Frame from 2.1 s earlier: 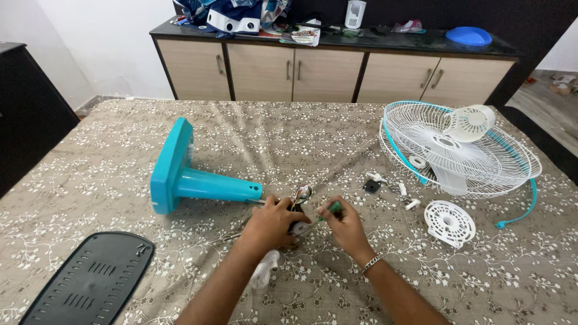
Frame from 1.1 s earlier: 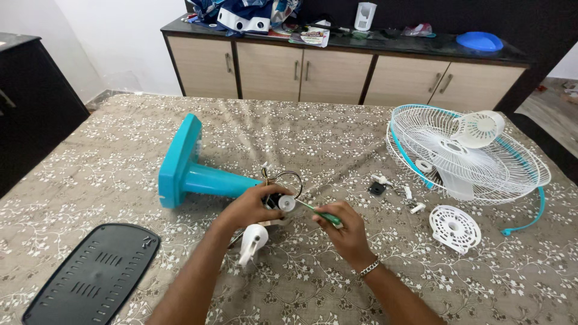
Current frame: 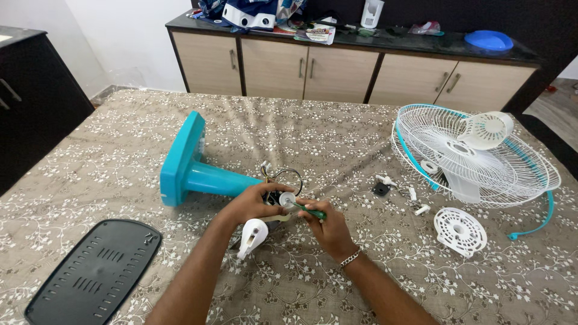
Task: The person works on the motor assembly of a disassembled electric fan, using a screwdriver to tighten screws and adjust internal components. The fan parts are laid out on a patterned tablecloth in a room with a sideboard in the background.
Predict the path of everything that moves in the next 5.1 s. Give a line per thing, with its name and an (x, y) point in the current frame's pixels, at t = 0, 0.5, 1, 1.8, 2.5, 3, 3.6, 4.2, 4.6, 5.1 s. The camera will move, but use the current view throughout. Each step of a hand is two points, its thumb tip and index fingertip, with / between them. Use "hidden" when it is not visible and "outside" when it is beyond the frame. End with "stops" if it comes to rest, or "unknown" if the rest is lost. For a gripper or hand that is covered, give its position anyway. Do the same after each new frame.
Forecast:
left hand: (285, 215)/(291, 192) (285, 215)/(292, 191) (289, 216)/(295, 192) (288, 217)/(295, 195) (289, 218)/(297, 196) (287, 217)/(294, 195) (290, 220)/(296, 197) stops
right hand: (303, 215)/(310, 209) (298, 216)/(306, 208) (294, 218)/(298, 206) (300, 221)/(297, 205) (305, 225)/(301, 214) (304, 221)/(301, 210) (303, 225)/(302, 216) (309, 220)/(305, 208) (311, 218)/(306, 208) (302, 224)/(299, 213)

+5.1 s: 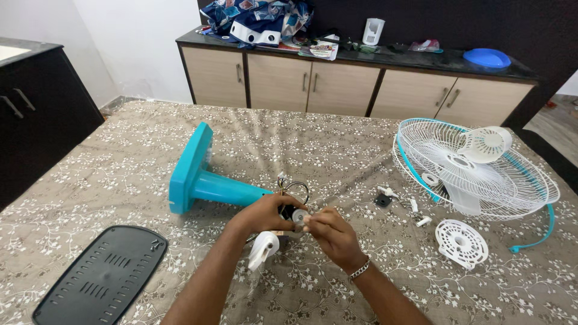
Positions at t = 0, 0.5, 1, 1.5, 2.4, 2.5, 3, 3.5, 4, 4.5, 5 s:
green-handled screwdriver: (311, 222) (316, 223) (312, 220) (312, 223) (312, 226) (313, 227) (311, 224) (311, 225) (317, 232) (313, 227) (311, 225)
right hand: (307, 234)/(304, 222) (307, 234)/(306, 220) (315, 231)/(312, 215) (305, 232)/(302, 221) (303, 241)/(298, 231) (301, 246)/(298, 233) (311, 240)/(308, 222) (308, 234)/(305, 217) (303, 246)/(300, 235) (315, 239)/(311, 224) (312, 237)/(307, 226)

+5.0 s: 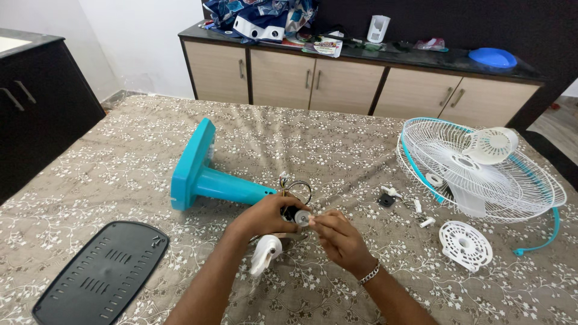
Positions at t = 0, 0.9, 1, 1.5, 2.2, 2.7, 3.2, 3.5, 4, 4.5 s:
green-handled screwdriver: (314, 224) (314, 223) (319, 224) (321, 225) (324, 223) (317, 223) (321, 223) (325, 222) stops
right hand: (315, 236)/(310, 225) (314, 231)/(308, 219) (310, 237)/(310, 226) (307, 237)/(305, 228) (318, 230)/(326, 221) (313, 231)/(318, 216) (312, 234)/(322, 213) (318, 228)/(321, 215) (323, 223)/(328, 215) (319, 225)/(318, 222)

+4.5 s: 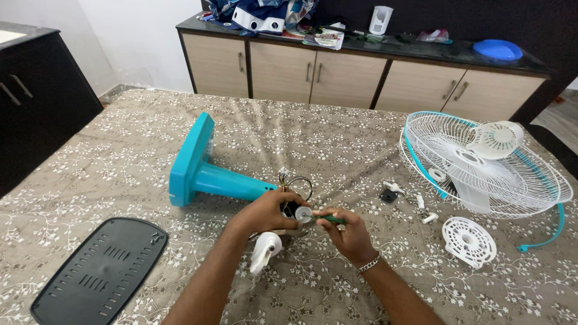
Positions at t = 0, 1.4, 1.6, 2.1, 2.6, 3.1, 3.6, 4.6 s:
green-handled screwdriver: (328, 218) (321, 219) (318, 218) (318, 221) (325, 221) (317, 224) (318, 223) (364, 203)
right hand: (320, 222)/(320, 219) (314, 225)/(318, 208) (313, 228)/(317, 208) (310, 233)/(309, 219) (314, 232)/(312, 222) (313, 235)/(313, 214) (318, 231)/(318, 219) (356, 198)/(352, 204)

